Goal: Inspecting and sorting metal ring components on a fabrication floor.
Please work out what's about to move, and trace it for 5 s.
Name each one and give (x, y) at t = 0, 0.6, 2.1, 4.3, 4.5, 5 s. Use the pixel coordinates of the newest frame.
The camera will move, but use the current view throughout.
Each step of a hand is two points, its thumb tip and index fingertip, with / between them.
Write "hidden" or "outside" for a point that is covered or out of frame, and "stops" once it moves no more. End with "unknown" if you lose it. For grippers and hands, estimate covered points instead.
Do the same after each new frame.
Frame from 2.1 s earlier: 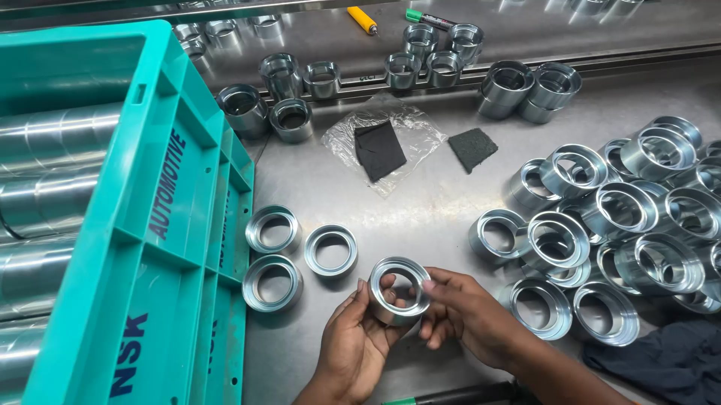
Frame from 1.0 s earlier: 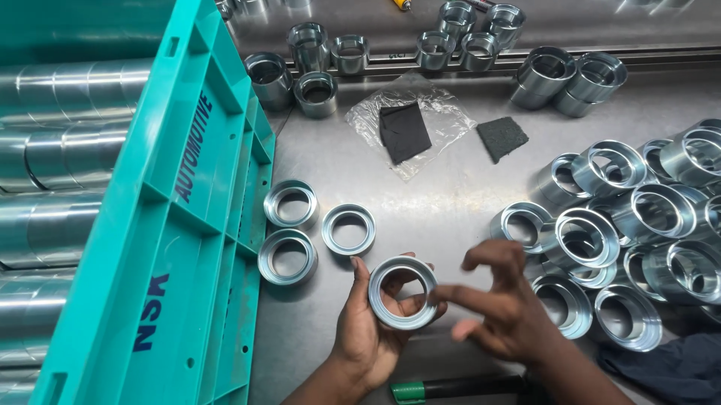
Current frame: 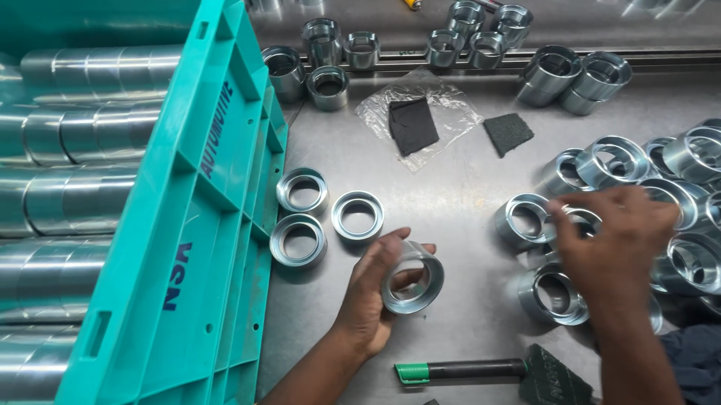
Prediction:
shiny steel ring: (411, 280) (397, 267) (369, 252) stops
shiny steel ring: (577, 225) (567, 219) (454, 282) (411, 262) (429, 263) (416, 275)
left hand: (391, 241)/(404, 235) (408, 260)/(393, 235) (466, 322)/(457, 298) (409, 282)/(414, 266) (430, 280)/(435, 271) (457, 297)/(460, 288)
right hand: (539, 216)/(557, 209) (527, 237)/(526, 211) (442, 274)/(422, 259) (423, 267)/(410, 262) (432, 277)/(411, 257) (431, 283)/(420, 255)

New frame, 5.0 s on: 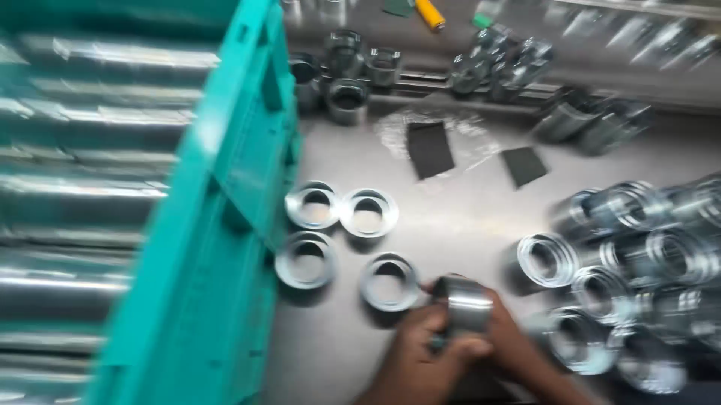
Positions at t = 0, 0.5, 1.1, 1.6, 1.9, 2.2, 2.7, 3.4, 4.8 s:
shiny steel ring: (463, 308) (503, 323) (498, 319) (488, 343) (464, 292) (459, 281) (452, 305) (465, 313) (404, 310)
shiny steel ring: (544, 262) (544, 262) (544, 262) (544, 262) (544, 262) (544, 262) (544, 262) (544, 262) (498, 312)
left hand: (512, 339)/(512, 328) (536, 366)/(531, 343) (512, 363)/(500, 328) (505, 358)/(492, 320) (456, 302)/(464, 293) (419, 273)/(447, 271) (396, 270)/(460, 270) (419, 268)/(454, 268) (486, 343)/(484, 331)
right hand: (472, 315)/(460, 284) (502, 320)/(485, 285) (495, 311)/(471, 286) (482, 332)/(465, 303) (487, 297)/(465, 269) (492, 297)/(469, 277) (499, 345)/(488, 311) (611, 283)/(535, 314) (503, 316)/(483, 282)

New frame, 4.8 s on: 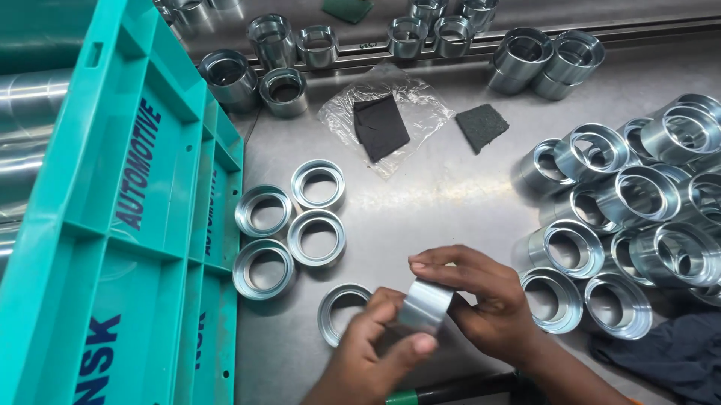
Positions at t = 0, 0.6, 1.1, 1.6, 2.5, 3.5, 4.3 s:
shiny steel ring: (426, 306) (434, 307) (429, 304) (395, 279) (385, 314) (414, 289) (359, 276)
shiny steel ring: (549, 299) (549, 299) (549, 299) (549, 299) (549, 299) (574, 315) (467, 296)
left hand: (422, 336)/(424, 321) (453, 355)/(439, 322) (451, 350)/(438, 317) (354, 272)/(392, 270) (326, 272)/(379, 248) (396, 285)/(416, 257) (478, 348)/(459, 314)
right hand: (440, 303)/(413, 273) (424, 299)/(401, 281) (417, 296)/(399, 269) (428, 277)/(404, 276) outside/(373, 331) (493, 300)/(507, 265) (453, 282)/(434, 259)

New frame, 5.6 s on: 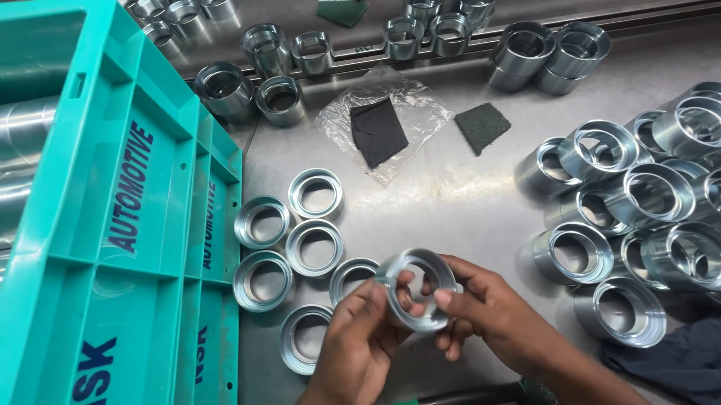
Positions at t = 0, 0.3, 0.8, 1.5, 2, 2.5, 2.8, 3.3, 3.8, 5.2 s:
shiny steel ring: (419, 289) (408, 282) (398, 311) (417, 344) (421, 333) (394, 305) stops
shiny steel ring: (573, 253) (573, 253) (573, 253) (573, 253) (508, 230) (453, 288) (440, 330) (440, 312) (437, 310) (381, 303)
left hand: (374, 288)/(407, 282) (356, 278)/(398, 275) (333, 275)/(406, 260) (438, 341)/(432, 297) (408, 312)/(418, 288) (446, 351)/(414, 273) (453, 369)/(445, 343) (460, 371)/(442, 330) (449, 356)/(443, 324) (324, 273)/(386, 257)
right hand: (439, 293)/(412, 262) (445, 283)/(417, 273) (431, 341)/(427, 303) (527, 198)/(537, 201) (485, 248)/(478, 218) (466, 301)/(459, 289) (433, 319)/(423, 300) (430, 306)/(412, 275) (425, 307)/(415, 268) (405, 354)/(385, 322)

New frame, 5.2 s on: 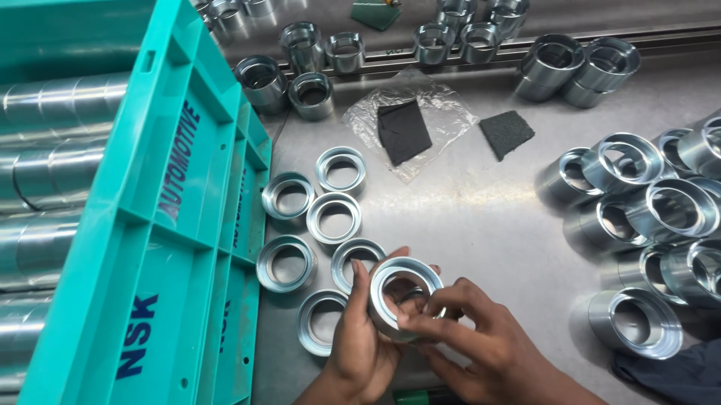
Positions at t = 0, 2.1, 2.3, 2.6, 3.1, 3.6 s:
shiny steel ring: (406, 297) hidden (453, 234) (416, 262) (417, 275) (442, 278)

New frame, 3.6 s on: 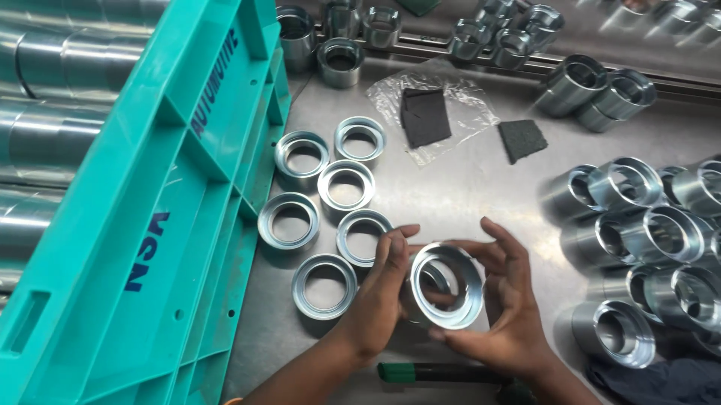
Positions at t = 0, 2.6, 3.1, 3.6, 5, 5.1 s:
shiny steel ring: (445, 286) (489, 243) (489, 243) (489, 243) (511, 266) (510, 267)
black marker with green end: (439, 373) (596, 205) (609, 237) (610, 356) (674, 246) (663, 243)
green marker cap: (397, 371) hidden hidden (439, 398) (451, 305) (452, 308)
right hand: (434, 332)/(487, 219) (560, 220)/(549, 219) (560, 236)/(567, 212) (549, 337)/(550, 305) (617, 283)/(599, 261) (608, 283)/(595, 262)

